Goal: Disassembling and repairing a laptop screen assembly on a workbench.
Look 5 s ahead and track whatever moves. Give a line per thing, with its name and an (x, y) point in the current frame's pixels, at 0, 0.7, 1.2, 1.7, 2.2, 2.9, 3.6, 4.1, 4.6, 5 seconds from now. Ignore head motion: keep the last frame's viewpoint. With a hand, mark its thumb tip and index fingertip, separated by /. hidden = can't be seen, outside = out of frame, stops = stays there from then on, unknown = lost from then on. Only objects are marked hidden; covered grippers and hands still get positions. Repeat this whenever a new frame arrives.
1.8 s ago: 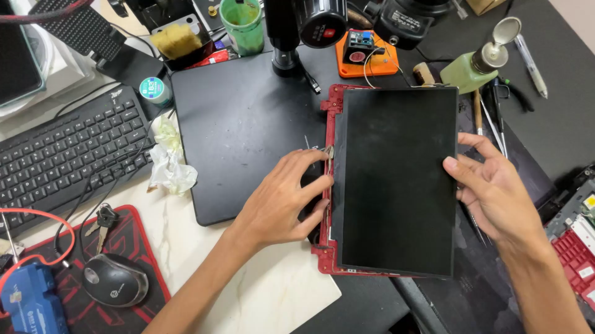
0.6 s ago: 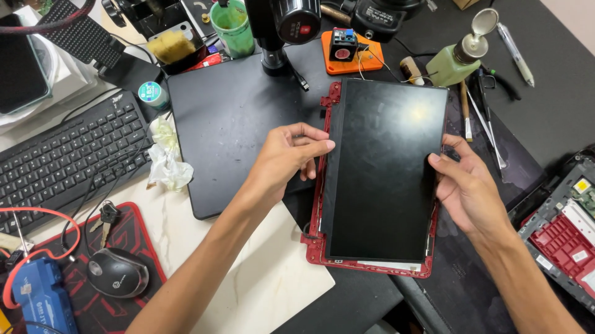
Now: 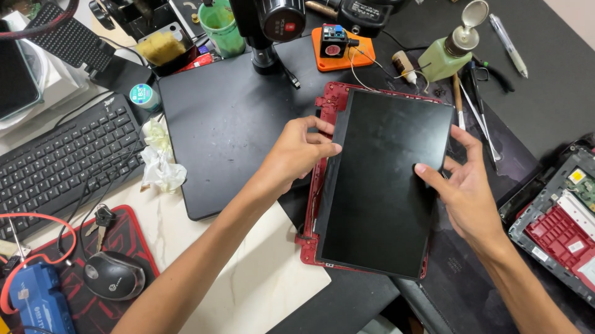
black laptop LCD panel: (386, 183) (381, 187) (381, 189) (386, 187) (386, 188) (389, 191) (388, 193) (387, 196) (387, 192) (389, 191)
left hand: (337, 150)/(332, 134) (319, 137)/(325, 118) (311, 200)/(314, 186) (312, 216)/(320, 197) (310, 218)/(316, 199) (311, 217)/(321, 194) (312, 217)/(317, 189) (301, 222)/(309, 203) (299, 220)/(317, 192) (305, 220)/(317, 191)

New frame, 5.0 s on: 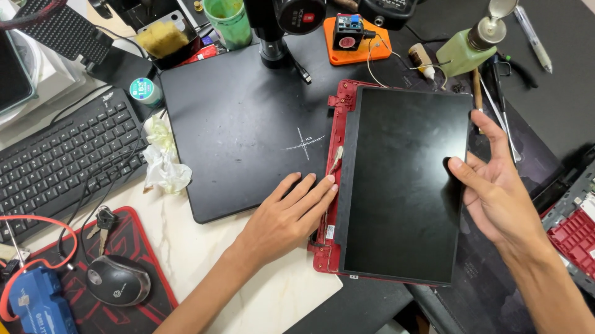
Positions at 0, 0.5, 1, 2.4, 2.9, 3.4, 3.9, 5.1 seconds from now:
red laptop lid with wires: (389, 181) (389, 182) (390, 184) (393, 189) (394, 190) (393, 191) (396, 193) (398, 194)
left hand: (317, 215)/(332, 185) (309, 218)/(331, 189) (310, 213)/(331, 183) (327, 209)/(325, 197) (327, 211)/(323, 202) (328, 212)/(324, 199) (327, 211)/(342, 175) (328, 226)/(337, 189)
right hand: (453, 162)/(472, 115) (455, 157)/(474, 113) (454, 161)/(475, 115) (442, 170)/(457, 134) (454, 167)/(456, 141) (452, 168)/(454, 142) (447, 174)/(461, 145) (459, 189)/(449, 169)

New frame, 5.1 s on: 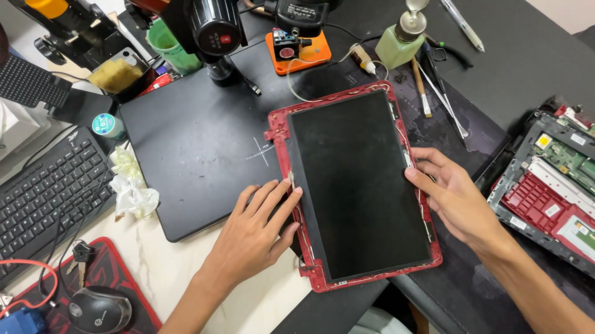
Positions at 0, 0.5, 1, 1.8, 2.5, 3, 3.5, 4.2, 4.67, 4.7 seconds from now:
black laptop LCD panel: (359, 185) (351, 183) (293, 163) (279, 158) (286, 159) (283, 159) (286, 158) stops
red laptop lid with wires: (355, 186) (349, 185) (293, 164) (279, 160) (285, 160) (284, 159) (286, 160) stops
left hand: (293, 226)/(295, 190) (283, 246)/(309, 225) (278, 235)/(272, 219) (285, 231)/(272, 218) (272, 234)/(274, 215) (276, 236)/(277, 214) (282, 230)/(283, 216) (289, 226)/(285, 211) stops
right hand: (410, 173)/(402, 155) (377, 145)/(366, 127) (285, 119)/(277, 104) (305, 225)/(297, 211) (304, 222)/(303, 210) (301, 221)/(301, 212) (350, 199)/(347, 189) (309, 225)/(307, 209) (302, 220)/(296, 204) (302, 220)/(296, 204)

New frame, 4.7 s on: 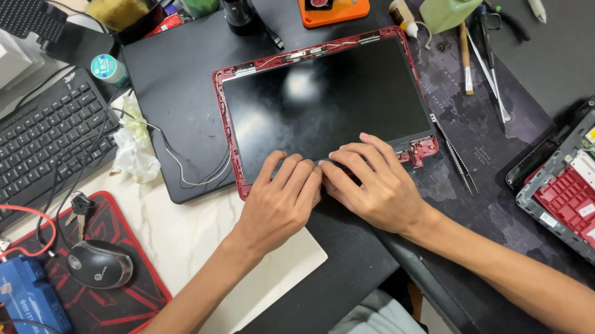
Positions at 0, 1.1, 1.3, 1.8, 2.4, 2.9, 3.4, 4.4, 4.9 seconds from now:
black laptop LCD panel: (326, 109) (326, 110) (326, 111) (327, 106) (358, 89) (358, 89) (335, 86) (293, 81) (258, 91)
red laptop lid with wires: (325, 111) (326, 112) (325, 113) (328, 109) (359, 94) (359, 94) (337, 90) (296, 84) (262, 93)
blue-handled thread snips: hidden hidden hidden hidden outside outside outside (511, 188) (291, 168)
left hand: (317, 183)/(315, 167) (308, 177)/(312, 161) (305, 178)/(310, 162) (303, 183)/(316, 161) (465, 240)/(449, 234) (492, 247)/(474, 243) outside (274, 161)/(275, 139) (220, 174)/(211, 154)
right hand: (330, 180)/(327, 162) (333, 187)/(333, 169) (340, 193)/(343, 178) (350, 198)/(352, 187) (493, 255)/(526, 277) (578, 298)/(593, 315) outside (470, 191)/(503, 193) (276, 169)/(272, 154)

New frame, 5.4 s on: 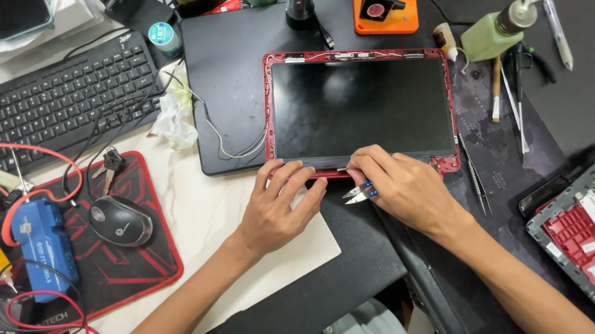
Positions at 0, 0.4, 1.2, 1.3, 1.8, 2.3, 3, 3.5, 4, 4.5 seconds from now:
blue-handled thread snips: (364, 191) (364, 191) (361, 190) (374, 185) (378, 190) (365, 192) (369, 209) (372, 224) (380, 229) (380, 229)
small scrap of gray tape: hidden hidden hidden hidden (330, 189) (332, 189) (338, 221) (351, 241) (365, 261) (365, 261)
left hand: (316, 195)/(319, 181) (317, 189)/(323, 180) (326, 199)/(331, 180) (325, 200)/(329, 180) (326, 200)/(327, 187) (332, 200)/(329, 191) (336, 225)/(334, 221) (330, 212)/(334, 194) (308, 184)/(313, 168) (303, 184)/(318, 163)
right hand: (355, 178)/(359, 167) (352, 176)/(360, 166) (359, 191)/(357, 172) (372, 202)/(367, 170) (385, 204)/(366, 177) (369, 202)/(352, 178) (379, 212)/(375, 193) (384, 226)/(379, 207) (346, 193)/(348, 177) (344, 182)/(346, 170)

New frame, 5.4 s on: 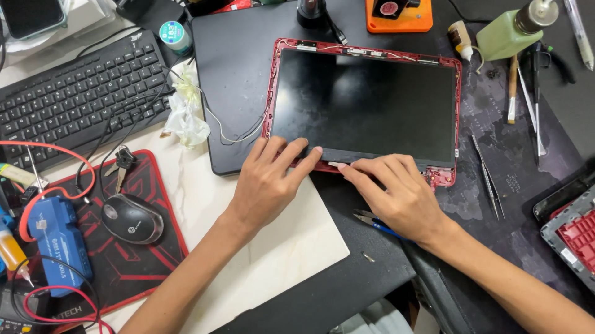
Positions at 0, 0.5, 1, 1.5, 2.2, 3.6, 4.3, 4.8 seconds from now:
black laptop LCD panel: (364, 108) (364, 109) (364, 110) (367, 109) (361, 115) (374, 124) (354, 162) (288, 163)
red laptop lid with wires: (363, 110) (362, 112) (362, 111) (365, 113) (358, 117) (374, 127) (359, 166) (291, 168)
left hand: (298, 166)/(314, 148) (292, 165)/(311, 145) (298, 170)/(316, 145) (318, 176)/(344, 154) (313, 175)/(343, 160) (240, 187)/(245, 171) (247, 165)/(257, 178) (250, 232)/(250, 209)
right hand: (356, 184)/(346, 168) (335, 202)/(339, 171) (435, 179)/(430, 162) (476, 162)/(482, 139) (453, 169)/(439, 168) (391, 195)/(368, 167) (391, 229)/(365, 214) (396, 169)/(381, 147)

